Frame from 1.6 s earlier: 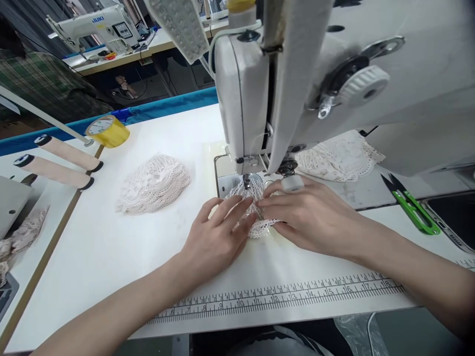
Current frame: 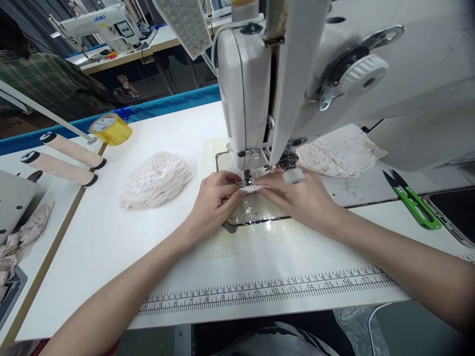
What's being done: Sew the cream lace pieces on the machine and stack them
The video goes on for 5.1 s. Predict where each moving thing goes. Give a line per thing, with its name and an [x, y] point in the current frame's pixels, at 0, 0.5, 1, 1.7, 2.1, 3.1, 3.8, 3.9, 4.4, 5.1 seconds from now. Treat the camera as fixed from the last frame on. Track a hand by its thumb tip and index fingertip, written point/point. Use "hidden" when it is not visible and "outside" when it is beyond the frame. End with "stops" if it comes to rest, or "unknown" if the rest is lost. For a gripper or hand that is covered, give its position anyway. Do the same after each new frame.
cream lace piece: [251, 187] [251, 190] [250, 189] [249, 186] [246, 182] [235, 165] [255, 208] [257, 210] [255, 212] [254, 208]
left hand: [242, 190]/[249, 197] [246, 215]/[257, 202] [249, 214]/[254, 197] [247, 210]/[250, 197] [247, 208]/[250, 194] [240, 197]/[243, 179] [249, 209]/[254, 191] [251, 213]/[255, 193] [245, 206]/[251, 191] [260, 220]/[254, 190]
right hand: [262, 184]/[257, 186] [265, 197]/[256, 202] [268, 190]/[257, 195] [259, 196]/[255, 189] [260, 193]/[255, 186] [259, 191]/[255, 181] [270, 191]/[258, 193] [266, 193]/[259, 192] [261, 195]/[255, 196] [261, 193]/[257, 181]

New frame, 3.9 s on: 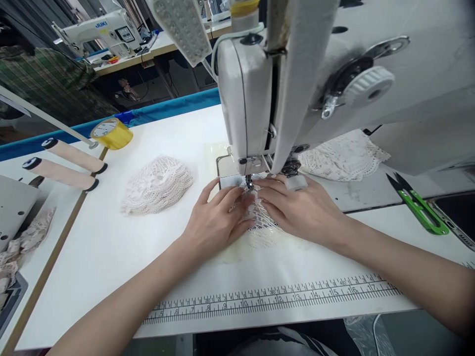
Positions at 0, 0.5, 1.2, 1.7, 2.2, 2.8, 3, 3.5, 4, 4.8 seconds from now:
cream lace piece: [258, 215] [256, 218] [255, 213] [254, 210] [252, 199] [250, 190] [249, 187] [256, 203] [257, 209] [253, 205]
left hand: [252, 218]/[256, 198] [246, 211]/[252, 196] [261, 225]/[255, 194] [262, 224]/[254, 195] [247, 220]/[250, 215] [250, 200]/[250, 188] [252, 190]/[254, 188] [242, 202]/[252, 200] [246, 219]/[257, 204] [246, 210]/[255, 196]
right hand: [268, 197]/[260, 196] [263, 200]/[256, 200] [263, 198]/[258, 185] [264, 198]/[257, 189] [260, 220]/[260, 207] [270, 183]/[256, 181] [269, 181]/[262, 184] [276, 200]/[259, 202] [277, 209]/[260, 216] [277, 200]/[259, 204]

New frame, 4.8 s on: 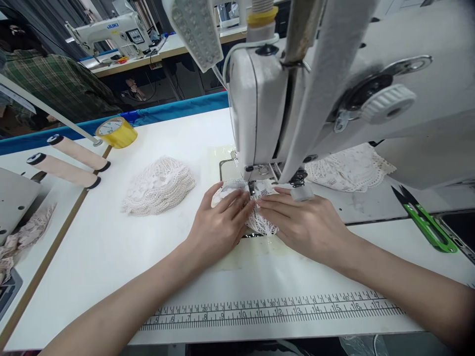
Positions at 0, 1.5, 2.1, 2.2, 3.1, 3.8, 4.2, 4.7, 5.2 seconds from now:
cream lace piece: [255, 212] [250, 193] [245, 181] [244, 179] [230, 171] [252, 265] [254, 262] [257, 266] [257, 269]
left hand: [248, 217]/[257, 203] [255, 231]/[257, 213] [250, 217]/[252, 202] [250, 215]/[252, 200] [243, 204]/[243, 186] [250, 215]/[248, 218] [247, 219]/[252, 218] [245, 222]/[243, 227] [241, 221]/[245, 231]
right hand: [280, 208]/[262, 211] [269, 216]/[260, 213] [271, 206]/[260, 200] [270, 205]/[258, 198] [282, 197]/[266, 196] [274, 226]/[264, 238] [259, 220]/[257, 219] [256, 224]/[252, 217] [264, 226]/[262, 227]

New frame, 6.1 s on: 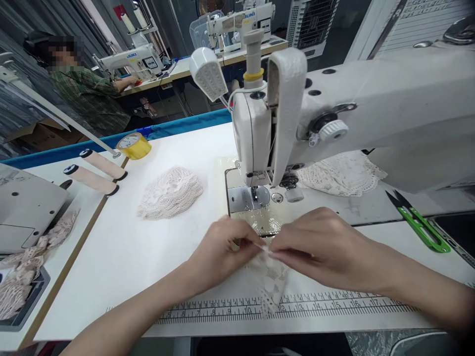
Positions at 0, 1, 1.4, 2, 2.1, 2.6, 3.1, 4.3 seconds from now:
cream lace piece: [267, 272] [275, 250] [281, 241] [282, 235] [282, 236] [273, 221] [262, 198] [261, 202]
left hand: [261, 244]/[264, 249] [256, 227]/[265, 215] [258, 225]/[264, 211] [258, 224]/[262, 208] [260, 223]/[262, 208] [259, 220]/[259, 204] [252, 199]/[255, 208] [256, 217]/[257, 207]
right hand: [276, 248]/[278, 263] [270, 211]/[267, 207] [268, 207]/[271, 204] [270, 202]/[266, 193] [270, 202]/[265, 191] [272, 212]/[265, 204] [267, 203]/[265, 198] [269, 208]/[262, 207]

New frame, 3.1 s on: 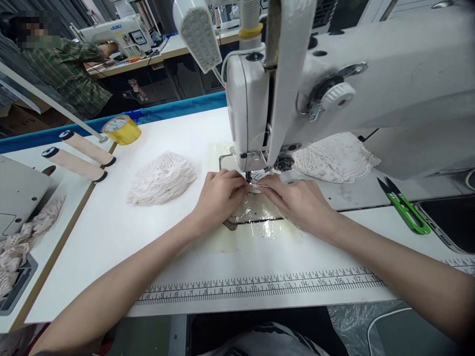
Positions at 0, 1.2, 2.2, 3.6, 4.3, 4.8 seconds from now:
cream lace piece: [257, 184] [256, 188] [255, 184] [259, 200] [240, 184] [233, 183]
left hand: [247, 184]/[250, 193] [250, 202]/[252, 192] [247, 198]/[249, 190] [235, 198]/[237, 190] [248, 205]/[255, 191] [255, 213]/[253, 194]
right hand: [262, 188]/[260, 184] [263, 193]/[256, 193] [261, 192]/[257, 186] [291, 184]/[272, 190] [269, 201]/[258, 207] [276, 195]/[260, 198]

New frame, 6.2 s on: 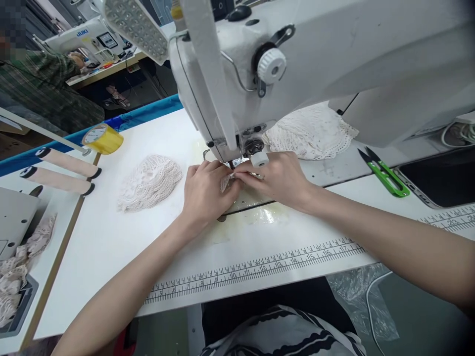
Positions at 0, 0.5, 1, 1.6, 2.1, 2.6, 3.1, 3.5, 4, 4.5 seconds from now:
cream lace piece: [229, 178] [227, 179] [225, 180] [224, 180] [226, 182] [222, 180] [228, 184] [215, 183] stops
left hand: [234, 178]/[234, 177] [234, 179]/[232, 177] [234, 180]/[231, 179] [227, 177]/[230, 182] [233, 180]/[233, 184] [228, 180]/[232, 183] [231, 187]/[234, 192] [233, 203]/[243, 189] [231, 202]/[241, 187] [233, 198]/[241, 184]
right hand: [237, 169]/[243, 172] [238, 169]/[239, 172] [238, 168]/[239, 173] [239, 167]/[239, 173] [239, 170]/[238, 174] [236, 172]/[237, 174] [241, 182]/[241, 188] [250, 188]/[247, 194] stops

